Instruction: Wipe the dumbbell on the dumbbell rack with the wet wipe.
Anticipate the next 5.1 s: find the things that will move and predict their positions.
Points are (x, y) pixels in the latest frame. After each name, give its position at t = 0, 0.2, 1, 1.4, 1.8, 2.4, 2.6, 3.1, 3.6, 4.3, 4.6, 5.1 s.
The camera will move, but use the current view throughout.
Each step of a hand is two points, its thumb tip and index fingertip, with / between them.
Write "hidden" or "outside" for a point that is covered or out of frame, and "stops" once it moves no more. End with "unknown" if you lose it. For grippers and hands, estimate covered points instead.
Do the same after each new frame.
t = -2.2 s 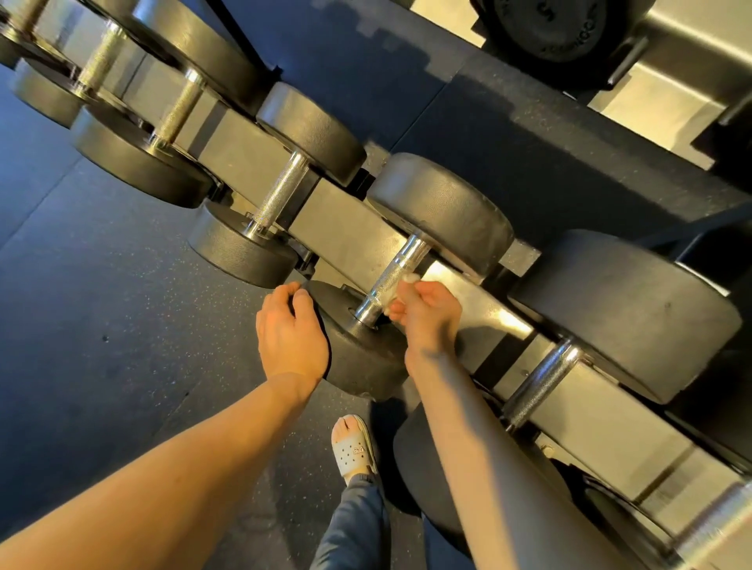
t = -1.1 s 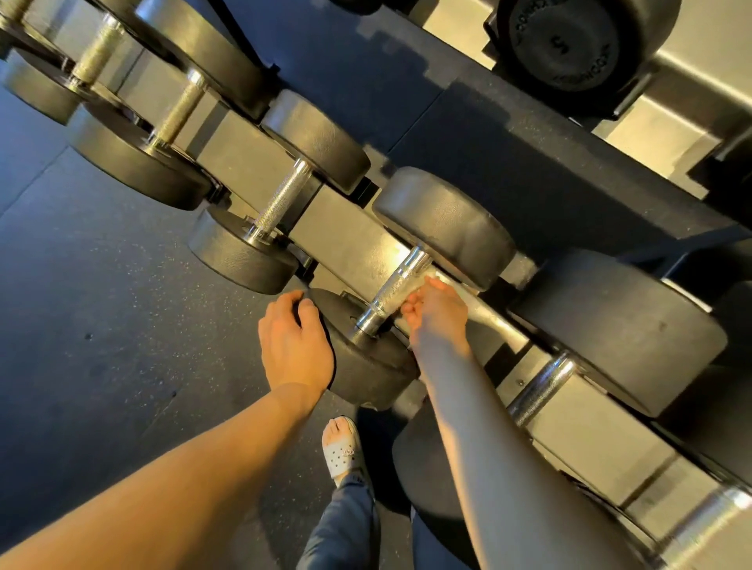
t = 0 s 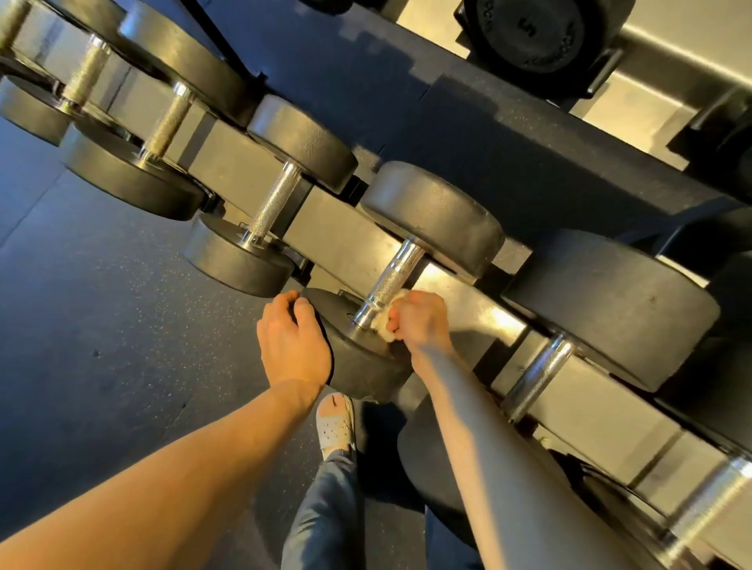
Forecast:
crumpled white wet wipe: (387, 321) (384, 323) (385, 251) (379, 291) (370, 292) (382, 296) (386, 273) (386, 277) (395, 255) (372, 299) (392, 277) (388, 297)
left hand: (296, 297)/(302, 292) (297, 299)/(302, 295) (389, 246)/(381, 233) (378, 285)/(390, 289) (376, 297)/(369, 305) (388, 295)/(373, 308) (397, 255)/(382, 282) (383, 277)/(397, 282) (405, 253)/(401, 244) (368, 289)/(372, 289) (392, 277)/(385, 278) (381, 300)/(370, 300)
right hand: (400, 317)/(387, 316) (398, 326)/(387, 325) (470, 198)/(477, 183) (465, 178)/(456, 181) (467, 181)/(451, 205) stops

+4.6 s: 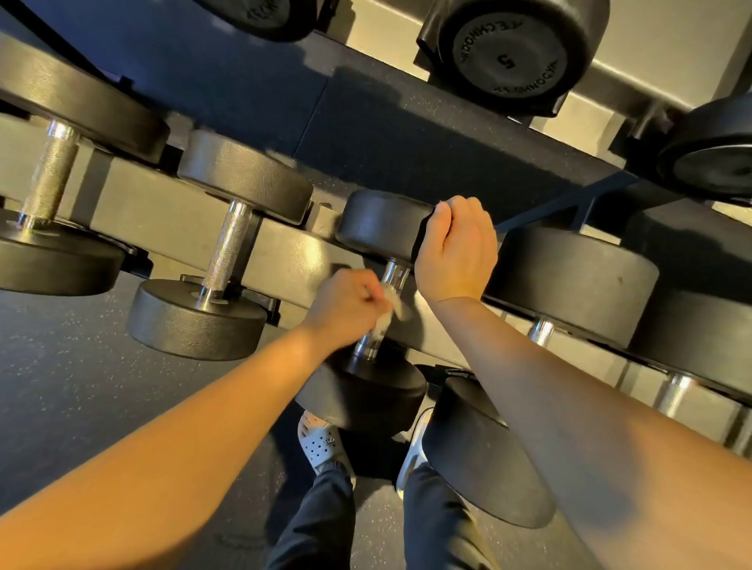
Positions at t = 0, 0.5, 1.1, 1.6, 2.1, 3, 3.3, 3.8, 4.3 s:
crumpled white wet wipe: (389, 304) (386, 323) (365, 312) (396, 281) (360, 300) (280, 344) (248, 325) (208, 295) hidden
left hand: (386, 304)/(384, 308) (380, 328)/(369, 331) (362, 312)/(368, 313) (385, 274)/(391, 271) (386, 346)/(357, 324) (267, 349)/(264, 339) (159, 347)/(168, 336) (121, 289)/(142, 285) (125, 286)/(143, 284)
right hand: (448, 205)/(433, 226) (450, 203)/(435, 226) (450, 203)/(434, 224) (449, 204)/(435, 224) (449, 201)/(433, 224) (275, 346)/(279, 326) (253, 305)/(251, 292) (202, 289)/(201, 291) (184, 282)/(200, 282)

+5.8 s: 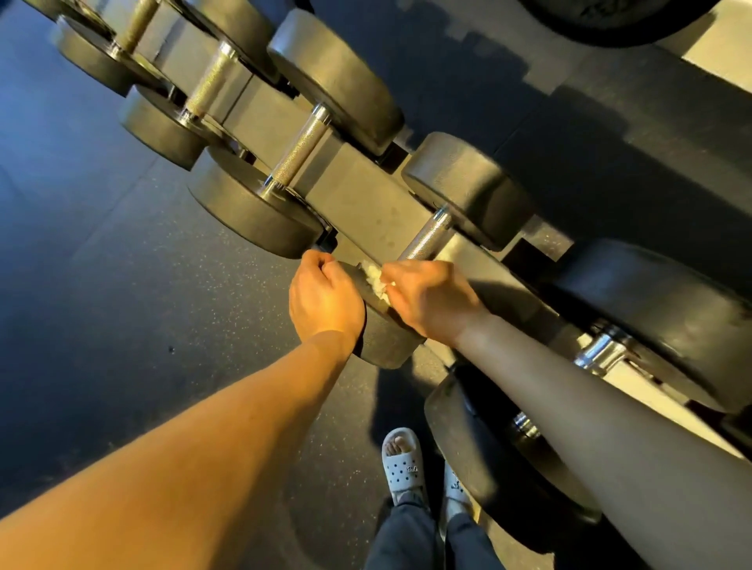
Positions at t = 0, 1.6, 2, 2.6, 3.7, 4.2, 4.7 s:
crumpled white wet wipe: (376, 282) hidden (368, 285) hidden (411, 239) (431, 230) (450, 240)
right hand: (394, 277)/(392, 282) (358, 286)/(378, 290) (377, 293)/(384, 296) (377, 282)/(401, 293) (429, 235)/(414, 247) (445, 229)/(440, 237) (445, 250)/(433, 249)

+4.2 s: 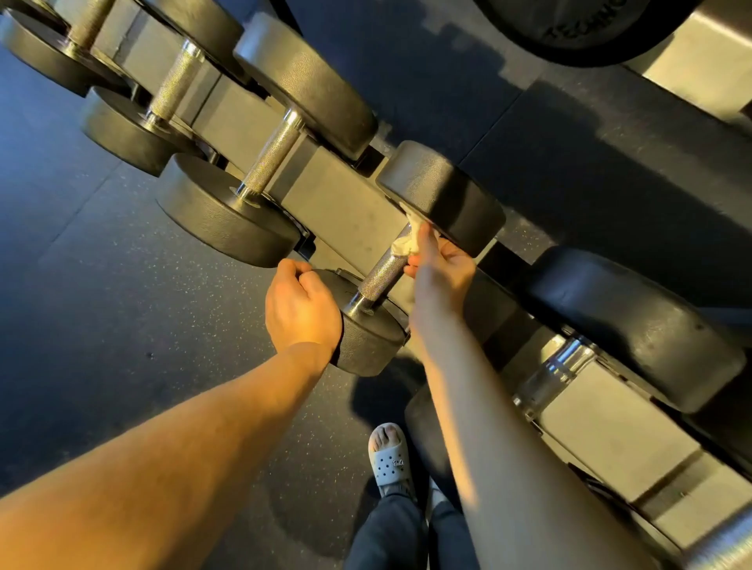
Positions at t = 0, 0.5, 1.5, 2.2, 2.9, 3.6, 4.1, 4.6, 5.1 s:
crumpled white wet wipe: (408, 239) (427, 246) (401, 259) (383, 221) hidden hidden (400, 225) (407, 238) (404, 240)
left hand: (298, 273)/(312, 272) (299, 272)/(313, 273) (305, 276)/(317, 277) (382, 216)/(372, 200) (410, 230)/(421, 243) (399, 231)/(405, 244) (405, 215)/(405, 222) (408, 229)/(403, 226) (412, 226)/(403, 225)
right hand: (421, 237)/(417, 245) (423, 256)/(411, 255) (418, 246)/(408, 267) (478, 199)/(458, 218) (451, 140)/(442, 173) stops

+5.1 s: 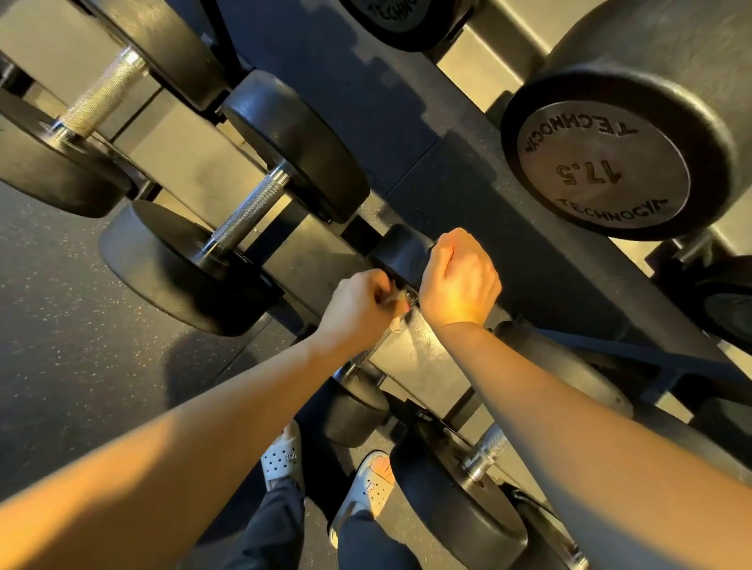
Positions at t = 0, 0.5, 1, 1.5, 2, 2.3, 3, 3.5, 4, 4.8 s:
crumpled white wet wipe: (397, 314) (370, 350) (412, 343) (370, 368) (368, 366) (367, 364) (364, 361) (353, 337) (249, 269) hidden
left hand: (403, 300)/(397, 301) (365, 361)/(362, 345) (385, 332)/(399, 338) (329, 339)/(333, 353) (326, 344)/(332, 368) (323, 345)/(331, 363) (329, 346)/(335, 358) (301, 352)/(313, 343) (120, 203)/(144, 201) (109, 212)/(122, 195)
right hand: (451, 237)/(435, 259) (450, 235)/(436, 259) (409, 343)/(407, 332) (372, 353)/(374, 357) (401, 334)/(387, 325) (376, 355)/(358, 354) (362, 366)/(360, 366) (358, 337)/(354, 331) (262, 264)/(255, 254) (210, 241)/(221, 244)

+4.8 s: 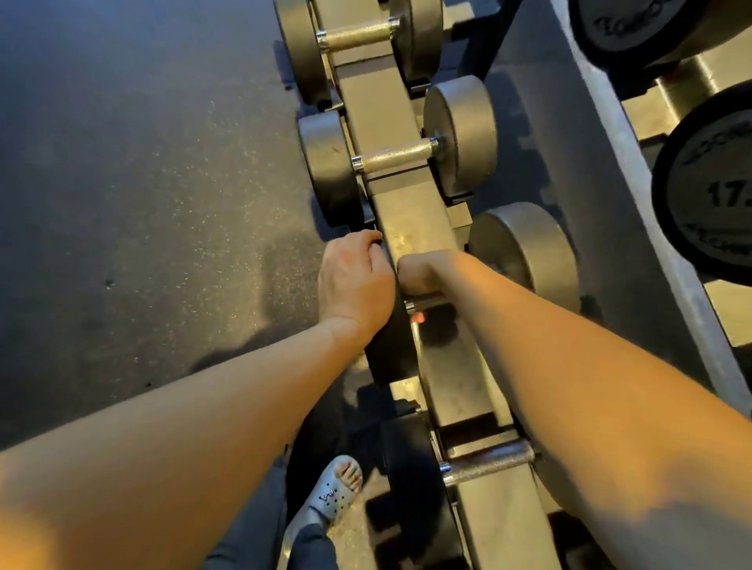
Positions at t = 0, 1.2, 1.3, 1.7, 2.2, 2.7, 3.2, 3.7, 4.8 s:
crumpled white wet wipe: hidden hidden (434, 277) (438, 279) (464, 286) (476, 303) (449, 313) (428, 312) (453, 288)
left hand: (375, 242)/(379, 231) (374, 244)/(392, 247) (377, 243)/(385, 239) (378, 241)/(384, 237) (372, 241)/(379, 234) (365, 242)/(377, 236) (368, 241)/(378, 235) (372, 241)/(379, 235) (443, 294)/(460, 294)
right hand: (397, 290)/(401, 296) (438, 282)/(437, 282) (444, 282)/(441, 281) (460, 304)/(452, 273) (460, 301)/(463, 298) (458, 309)/(472, 302) (424, 318)/(426, 316) (418, 317)/(411, 321) (462, 308)/(463, 288)

